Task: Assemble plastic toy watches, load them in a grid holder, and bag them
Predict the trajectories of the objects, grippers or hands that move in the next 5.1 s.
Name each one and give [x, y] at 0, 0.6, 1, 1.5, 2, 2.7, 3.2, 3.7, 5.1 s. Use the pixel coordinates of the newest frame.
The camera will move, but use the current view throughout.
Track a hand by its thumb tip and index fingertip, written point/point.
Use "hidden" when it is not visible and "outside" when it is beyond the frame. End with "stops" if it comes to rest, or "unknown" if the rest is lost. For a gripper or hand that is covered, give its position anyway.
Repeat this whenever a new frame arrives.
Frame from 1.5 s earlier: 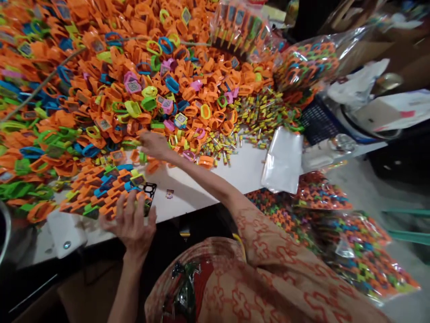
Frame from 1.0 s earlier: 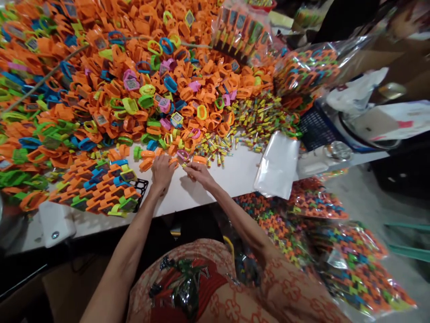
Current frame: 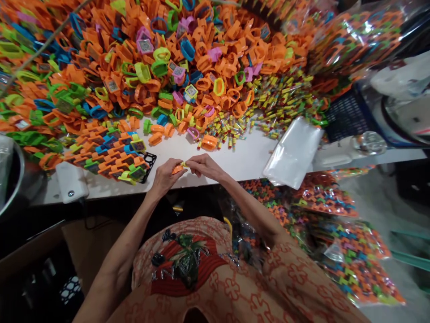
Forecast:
orange toy watch: [177, 169] [182, 171] [175, 164] [165, 154] stops
small yellow stick: [185, 166] [189, 170] [186, 164] [182, 157] [178, 150] stops
pink toy watch: [193, 134] [193, 134] [191, 139] [187, 148] [180, 164] [182, 179] [180, 181] [181, 186] [144, 157]
small yellow stick: hidden hidden hidden [200, 144] [189, 162] [188, 172] [188, 172] [187, 176] hidden
left hand: [186, 168]/[183, 164] [185, 171]/[183, 171] [189, 136]/[190, 132] [189, 146]/[188, 144] [190, 168]/[185, 162] [184, 177]/[185, 177] [184, 176]/[188, 178] [190, 179]/[186, 183] [144, 164]/[144, 147]
right hand: [185, 163]/[191, 172] [191, 164]/[195, 170] [198, 140]/[192, 139] [198, 147]/[198, 144] [189, 162]/[187, 161] [188, 172]/[185, 170] [189, 171]/[187, 171] [187, 177]/[186, 178] [151, 165]/[148, 164]

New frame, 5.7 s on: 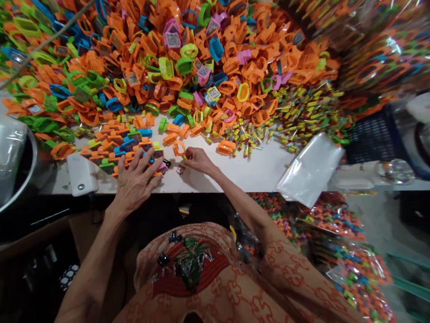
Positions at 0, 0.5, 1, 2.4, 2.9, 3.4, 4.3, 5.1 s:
orange toy watch: [179, 150] [174, 154] [164, 157] hidden hidden [240, 180] hidden hidden
clear plastic bag: [311, 170] [311, 170] [311, 170] hidden hidden [335, 169] [279, 200] [259, 191]
left hand: [158, 174]/[162, 159] [159, 175]/[162, 158] [156, 174]/[156, 152] unknown
right hand: [185, 162]/[183, 159] [167, 162]/[171, 161] [161, 164]/[164, 164] unknown

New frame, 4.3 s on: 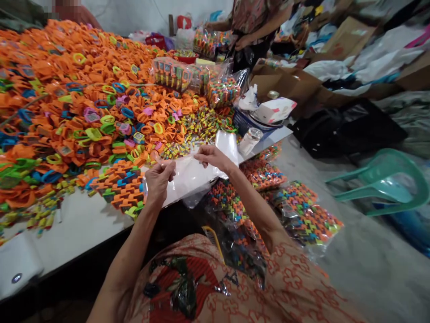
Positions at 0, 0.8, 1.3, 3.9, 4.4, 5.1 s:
orange toy watch: hidden hidden hidden [176, 230] [188, 251] [188, 265]
pink toy watch: hidden hidden hidden [158, 239] [171, 260] [172, 269]
black grid holder with toy watches: [121, 187] [121, 187] [121, 187] [148, 221] [161, 237] [160, 242]
clear plastic bag: [185, 178] [154, 187] [109, 180] [97, 187] [95, 207] [123, 205]
left hand: [176, 161]/[172, 172] [147, 167]/[136, 183] [102, 148]/[88, 148] [112, 219]/[115, 217] [120, 216]/[122, 218] [131, 238]/[131, 246]
right hand: [193, 155]/[200, 160] [181, 157]/[185, 158] [130, 130]/[126, 136] unknown

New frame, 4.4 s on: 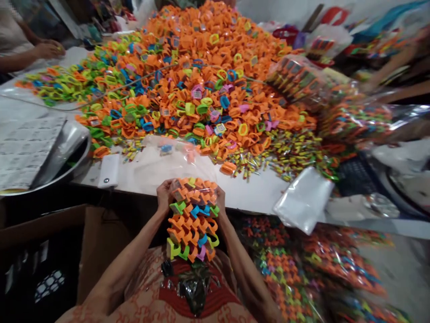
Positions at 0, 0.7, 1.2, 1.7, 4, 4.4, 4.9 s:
orange toy watch: [210, 253] [206, 264] [203, 259] [205, 258] hidden hidden hidden
pink toy watch: [202, 253] [197, 260] [192, 254] [195, 254] [280, 170] [254, 176] [263, 176]
black grid holder with toy watches: [193, 220] [191, 223] [188, 217] [190, 218] [258, 183] [242, 183] [241, 181]
clear plastic bag: [173, 165] [187, 176] [189, 176] [189, 181] [258, 176] [243, 180] [245, 182]
left hand: [178, 182]/[176, 183] [176, 204]/[172, 209] [171, 198]/[171, 197] [170, 206]/[172, 207] [241, 131]/[237, 140] [232, 161]/[227, 155] [232, 195]/[243, 186]
right hand: [207, 188]/[211, 194] [208, 211]/[212, 220] [217, 210]/[214, 210] [218, 222]/[212, 221] [317, 168]/[313, 178] [280, 186]/[285, 168] [242, 211]/[234, 203]

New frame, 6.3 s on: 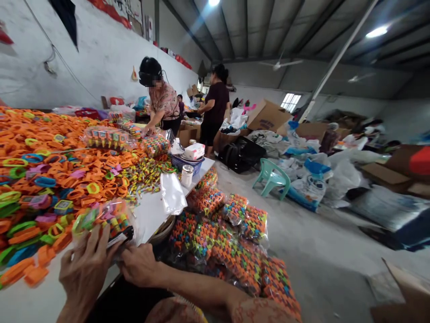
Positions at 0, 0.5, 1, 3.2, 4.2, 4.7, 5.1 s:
black grid holder with toy watches: [106, 224] [105, 226] [104, 224] [160, 232] [184, 221] [184, 216] [184, 213]
clear plastic bag: [107, 223] [106, 224] [106, 222] [157, 210] [184, 223] [183, 219] [183, 215]
left hand: [115, 242]/[105, 222] [107, 243]/[109, 220] [109, 240]/[107, 221] [150, 177]/[152, 177] [176, 225]/[181, 225] unknown
right hand: [116, 269]/[118, 259] [112, 272]/[114, 263] [101, 281]/[103, 264] [184, 174]/[189, 189] unknown

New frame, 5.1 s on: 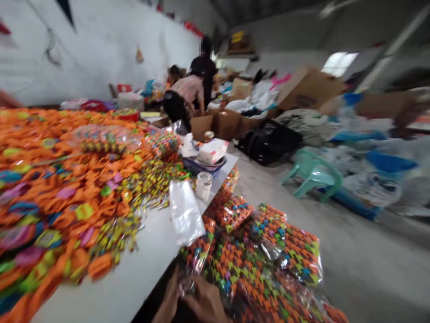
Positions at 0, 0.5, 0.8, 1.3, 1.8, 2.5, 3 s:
right hand: [183, 291]/[185, 281] outside outside outside outside outside outside

